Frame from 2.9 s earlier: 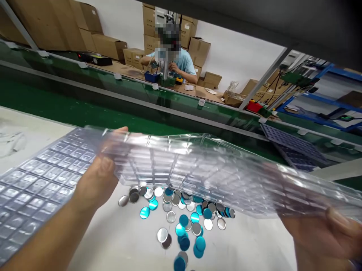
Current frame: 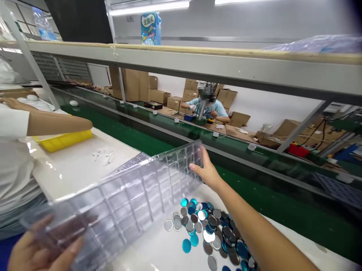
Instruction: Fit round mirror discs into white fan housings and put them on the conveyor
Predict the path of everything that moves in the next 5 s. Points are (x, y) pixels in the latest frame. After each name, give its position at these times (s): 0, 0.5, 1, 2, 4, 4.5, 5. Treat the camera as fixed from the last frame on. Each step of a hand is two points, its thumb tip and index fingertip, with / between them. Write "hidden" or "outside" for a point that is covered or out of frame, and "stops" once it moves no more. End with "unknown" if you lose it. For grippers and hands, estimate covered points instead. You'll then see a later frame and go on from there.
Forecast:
clear plastic compartment tray: (122, 207) (120, 220) (103, 210) (185, 166) stops
pile of blue and silver mirror discs: (212, 230) (212, 230) (212, 230) (221, 233) hidden (224, 235) (224, 235)
white round fan housing: hidden hidden hidden hidden outside outside (277, 257)
right hand: (191, 167)/(196, 150) (180, 160)/(178, 161) (144, 160)/(147, 155) (283, 238)/(275, 218) unknown

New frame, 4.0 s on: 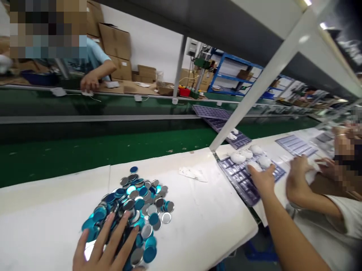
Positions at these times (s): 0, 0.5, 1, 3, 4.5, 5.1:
white round fan housing: (255, 167) (255, 170) (134, 226) (117, 218) hidden (49, 175)
white round fan housing: hidden hidden hidden (226, 176) (259, 170) (112, 228)
right hand: (248, 165)/(269, 164) (250, 167)/(276, 170) (146, 240)/(158, 199) (130, 224)/(126, 226) (252, 166)/(274, 164) (166, 207)/(165, 198)

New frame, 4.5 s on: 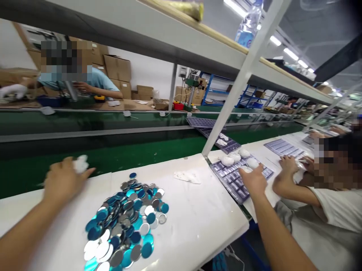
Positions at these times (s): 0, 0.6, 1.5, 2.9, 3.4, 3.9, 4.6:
white round fan housing: (245, 170) (113, 217) (114, 232) (154, 249) outside outside outside
white round fan housing: hidden hidden hidden (232, 177) (242, 168) (178, 200) (114, 209)
blue round mirror disc: hidden hidden (131, 234) (154, 269) hidden hidden hidden
right hand: (240, 168)/(259, 165) (160, 209)/(160, 201) (135, 233)/(125, 232) outside/(150, 221) (245, 164)/(252, 162) (182, 208)/(198, 179) (151, 181)/(151, 189)

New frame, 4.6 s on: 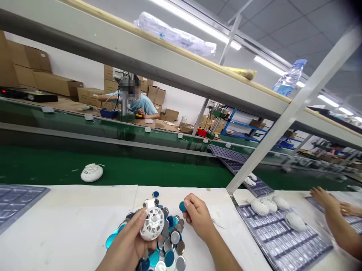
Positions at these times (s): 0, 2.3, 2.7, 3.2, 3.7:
white round fan housing: (152, 223) (120, 168) (109, 163) stops
white round fan housing: hidden (264, 204) (167, 208) (133, 205) (145, 218)
blue round mirror disc: hidden hidden hidden (159, 196) (150, 226)
left hand: (147, 210)/(152, 206) (138, 174)/(138, 165) (160, 207)/(170, 206) (131, 196)/(138, 195) (142, 205)/(148, 200)
right hand: (182, 202)/(179, 212) (258, 200)/(274, 198) (173, 210)/(184, 186) (155, 194)/(157, 194) (154, 226)/(153, 227)

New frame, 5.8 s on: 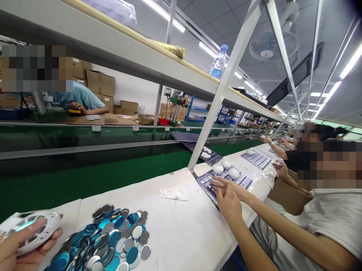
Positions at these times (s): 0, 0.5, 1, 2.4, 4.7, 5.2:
white round fan housing: (217, 183) (217, 183) (218, 184) (83, 238) (81, 260) (46, 217)
blue round mirror disc: hidden hidden hidden (132, 211) outside hidden
right hand: (220, 189)/(223, 184) (221, 194)/(220, 192) (217, 180)/(226, 177) (130, 209)/(132, 217) outside/(88, 240) (228, 166)/(231, 166)

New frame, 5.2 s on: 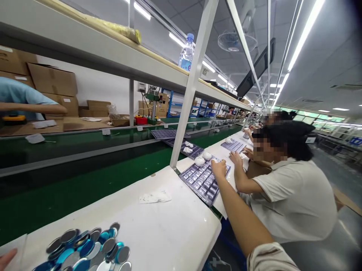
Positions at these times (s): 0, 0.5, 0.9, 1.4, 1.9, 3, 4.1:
white round fan housing: (215, 161) (206, 164) outside outside outside outside hidden
right hand: (208, 159)/(211, 159) (203, 165)/(212, 161) (94, 252)/(94, 247) (108, 250)/(105, 253) outside outside (140, 205)/(146, 182)

